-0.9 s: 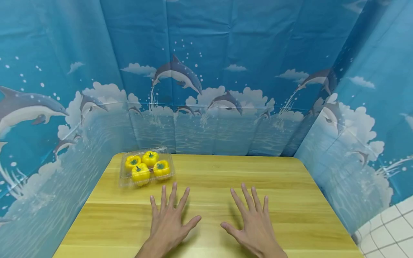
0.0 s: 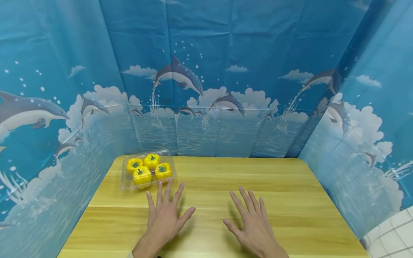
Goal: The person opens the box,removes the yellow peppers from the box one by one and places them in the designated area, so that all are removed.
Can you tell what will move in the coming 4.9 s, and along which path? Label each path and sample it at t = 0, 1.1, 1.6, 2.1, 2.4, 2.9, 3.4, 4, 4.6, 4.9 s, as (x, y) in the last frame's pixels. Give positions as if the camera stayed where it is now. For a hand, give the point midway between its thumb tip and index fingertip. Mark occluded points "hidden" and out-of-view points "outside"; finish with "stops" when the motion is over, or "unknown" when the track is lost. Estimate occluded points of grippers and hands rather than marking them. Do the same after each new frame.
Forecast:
clear plastic clamshell box: (148, 171) (150, 170) (154, 172) (162, 175) (169, 177) (178, 180) (185, 184) (193, 188) (203, 192) (208, 193)
yellow bell pepper: (152, 161) (152, 161) (157, 164) (165, 167) (172, 169) (182, 173) (189, 176) (197, 179) (206, 183) (211, 184)
left hand: (196, 196) (154, 172) (157, 175) (165, 179) (171, 182) (181, 186) (188, 190) (195, 194) (202, 200) (205, 203)
right hand: (234, 206) (211, 197) (203, 194) (195, 190) (193, 190) (201, 193) (210, 198) (219, 203) (230, 207) (236, 209)

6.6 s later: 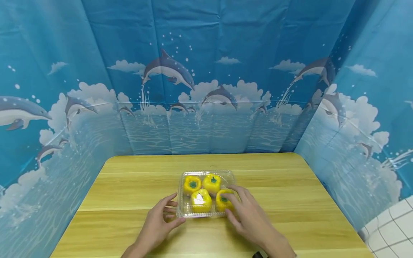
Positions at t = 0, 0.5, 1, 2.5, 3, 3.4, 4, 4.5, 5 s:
left hand: (189, 207) (188, 211) (187, 213) (189, 215) (190, 218) (190, 217) (191, 215) (190, 212) (187, 208)
right hand: (229, 202) (202, 207) (189, 215) (188, 218) (189, 221) (191, 221) (192, 215) (194, 214) (208, 206)

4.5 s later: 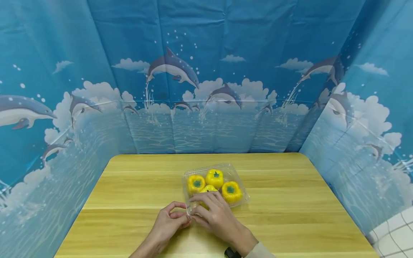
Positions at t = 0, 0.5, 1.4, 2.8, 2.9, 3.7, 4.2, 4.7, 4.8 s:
left hand: (194, 213) (191, 208) (189, 205) (188, 205) (188, 205) (188, 207) stops
right hand: (198, 215) (213, 206) (228, 198) (234, 203) (235, 200) (247, 176) (248, 168) (244, 174) (243, 174)

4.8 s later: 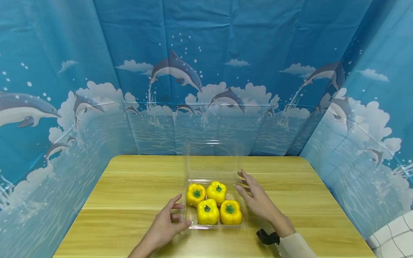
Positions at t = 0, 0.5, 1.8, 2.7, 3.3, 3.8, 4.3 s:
left hand: (192, 209) (194, 209) (202, 206) stops
right hand: (245, 177) (242, 183) (235, 185) (222, 191) stops

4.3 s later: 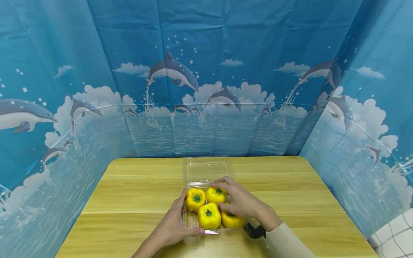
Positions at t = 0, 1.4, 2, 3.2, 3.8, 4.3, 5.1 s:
yellow bell pepper: (216, 196) (223, 189) (232, 183) (248, 177) (252, 182) stops
right hand: (220, 194) (227, 186) (236, 180) (253, 174) (257, 178) stops

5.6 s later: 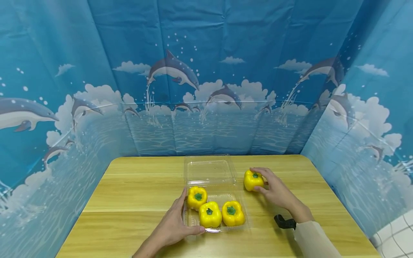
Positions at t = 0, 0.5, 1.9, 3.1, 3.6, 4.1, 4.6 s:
right hand: (259, 178) (258, 177) (257, 179) (235, 201) (232, 210) stops

